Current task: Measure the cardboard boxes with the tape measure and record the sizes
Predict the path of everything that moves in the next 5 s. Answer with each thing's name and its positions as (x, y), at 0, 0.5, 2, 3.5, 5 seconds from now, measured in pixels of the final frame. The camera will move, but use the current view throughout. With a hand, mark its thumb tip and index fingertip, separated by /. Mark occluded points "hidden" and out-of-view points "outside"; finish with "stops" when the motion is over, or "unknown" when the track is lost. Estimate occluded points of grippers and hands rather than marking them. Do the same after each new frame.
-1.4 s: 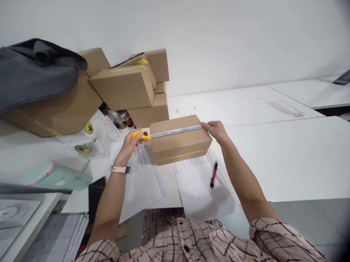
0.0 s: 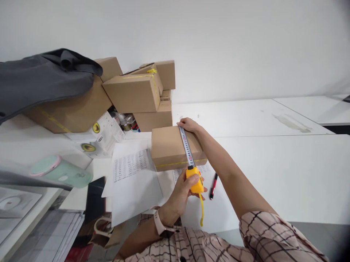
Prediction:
yellow tape measure: (194, 180) (156, 177) (193, 183) (188, 203) (186, 205)
small cardboard box with yellow tape stripe: (178, 147) (178, 147) (179, 135) (178, 154) (178, 147)
left hand: (199, 174)/(198, 172) (166, 182)/(155, 170) (200, 193)/(193, 177) (196, 219)/(189, 193) (195, 220)/(188, 195)
right hand: (176, 125)/(181, 127) (217, 124)/(210, 130) (196, 120)/(184, 117) (200, 144)/(194, 140) (186, 149)/(188, 138)

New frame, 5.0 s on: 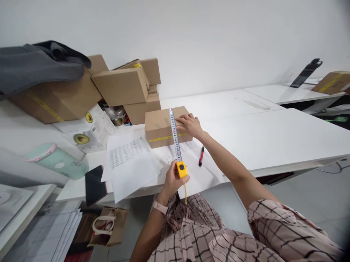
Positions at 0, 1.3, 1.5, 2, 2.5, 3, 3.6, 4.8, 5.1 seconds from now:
yellow tape measure: (182, 170) (182, 150) (185, 154) (187, 157) (181, 174) (185, 202) (182, 177) (159, 160) (159, 160)
red and black pen: (201, 156) (201, 156) (201, 156) (201, 156) (201, 156) (201, 156) (201, 156) (191, 151) (191, 149)
left hand: (190, 177)/(182, 163) (189, 152)/(182, 144) (191, 154)/(184, 148) (194, 158)/(187, 150) (189, 181)/(179, 160) (188, 215)/(189, 187) (186, 190)/(176, 162) (189, 175)/(184, 161) (189, 175)/(184, 162)
right hand: (176, 128)/(176, 120) (187, 100)/(181, 98) (183, 105)/(176, 98) (180, 107)/(174, 101) (178, 118)/(179, 110) (224, 132)/(210, 128) (190, 160)/(192, 168) (174, 148)/(176, 152) (176, 149)/(179, 152)

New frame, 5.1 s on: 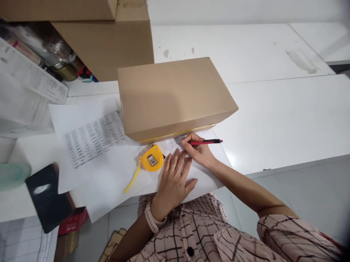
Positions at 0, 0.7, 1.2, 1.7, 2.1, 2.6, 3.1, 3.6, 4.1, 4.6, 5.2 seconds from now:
yellow tape measure: (153, 159) (153, 159) (153, 159) (153, 159) (153, 159) (153, 159) (153, 159) (153, 159) (153, 159) (155, 157) (201, 220)
red and black pen: (203, 142) (202, 145) (201, 145) (201, 145) (203, 143) (202, 143) (202, 143) (203, 143) (214, 154) (235, 150) (235, 150)
left hand: (197, 178)/(190, 158) (196, 177)/(190, 160) (196, 177)/(190, 159) (196, 177)/(190, 160) (196, 177)/(190, 159) (197, 177)/(191, 159) (196, 177)/(191, 159) (196, 177)/(191, 159) (194, 176)/(192, 162) (164, 163)/(148, 147) (211, 236)/(190, 183)
right hand: (180, 143)/(184, 145) (180, 142)/(187, 147) (180, 143)/(187, 147) (180, 142)/(187, 146) (181, 141)/(188, 146) (181, 142)/(188, 146) (183, 142)/(189, 146) (183, 142)/(190, 146) (193, 147)/(195, 148) (244, 140)/(240, 125) (240, 214)/(216, 200)

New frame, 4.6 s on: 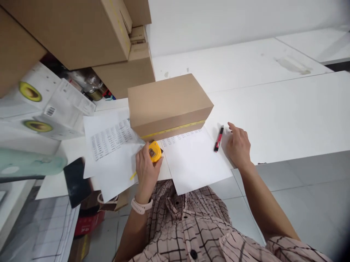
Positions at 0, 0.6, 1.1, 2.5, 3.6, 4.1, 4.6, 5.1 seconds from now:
yellow tape measure: (155, 151) (182, 188) (78, 123) (118, 98) (91, 112) (96, 110) (98, 114) (134, 102)
small cardboard box with yellow tape stripe: (169, 107) (169, 107) (169, 107) (169, 107) (169, 107) (169, 107) (169, 107) (186, 101)
left hand: (162, 156)/(148, 142) (188, 197)/(176, 162) unknown
right hand: (233, 136)/(228, 123) (206, 176)/(194, 173) (221, 81)/(231, 83) (162, 71)/(155, 79) (183, 86)/(184, 81) (179, 89)/(182, 88) (181, 88)/(189, 92) (213, 75)/(222, 78)

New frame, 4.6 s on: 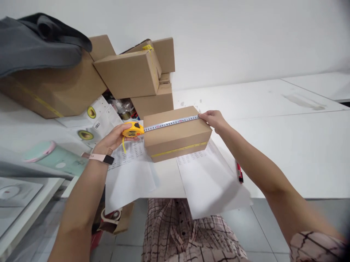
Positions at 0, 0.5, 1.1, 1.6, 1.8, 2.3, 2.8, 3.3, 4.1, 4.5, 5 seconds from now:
yellow tape measure: (133, 130) (160, 123) (162, 118) (158, 120) (156, 121) (156, 119) (217, 171) (221, 167) (163, 142) (195, 153) (207, 168)
small cardboard box with yellow tape stripe: (177, 133) (199, 126) (200, 125) (200, 128) (200, 129) (197, 129) (197, 129) (197, 129) (196, 128) (190, 115) (189, 115)
left hand: (134, 126)/(140, 125) (161, 116)/(164, 115) (164, 113)/(166, 112) (161, 114)/(163, 113) (158, 114)/(161, 114) (162, 115)/(163, 111) (228, 164)/(224, 159) (226, 152)/(224, 155) (166, 138)/(162, 133) (201, 152)/(193, 143) (215, 169)/(209, 159)
right hand: (196, 116)/(203, 119) (224, 108)/(232, 111) (226, 113)/(232, 117) (222, 114)/(229, 117) (223, 114)/(229, 118) (225, 110)/(227, 114) (194, 103)/(194, 106) (197, 102)/(198, 106) (222, 110)/(220, 110) (206, 89)/(201, 93) (201, 98)/(190, 94)

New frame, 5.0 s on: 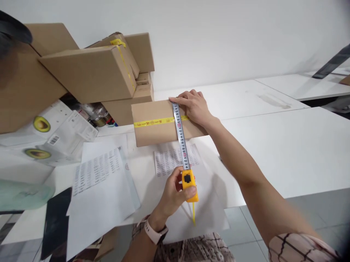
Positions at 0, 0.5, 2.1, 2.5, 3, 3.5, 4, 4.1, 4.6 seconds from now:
yellow tape measure: (189, 185) (187, 188) (143, 146) (163, 132) (159, 131) stops
small cardboard box with yellow tape stripe: (168, 122) (168, 125) (173, 136) stops
red and black pen: hidden hidden (227, 161) (229, 163) (216, 205) (200, 183) (192, 174) (195, 173) (195, 173)
left hand: (197, 188)/(191, 172) (197, 196)/(188, 178) (157, 155)/(147, 131) (163, 134)/(166, 123) (188, 218)/(185, 189) (190, 224)/(185, 188) (193, 219)/(184, 185) (191, 212)/(182, 182) (184, 202)/(180, 182)
right hand: (179, 104)/(168, 99) (175, 104)/(171, 95) (220, 160)/(224, 158) (224, 161)/(225, 162) (204, 184)/(200, 188) (188, 183)/(177, 178) (171, 169)/(176, 171) (173, 169)/(179, 172) (175, 169)/(180, 174)

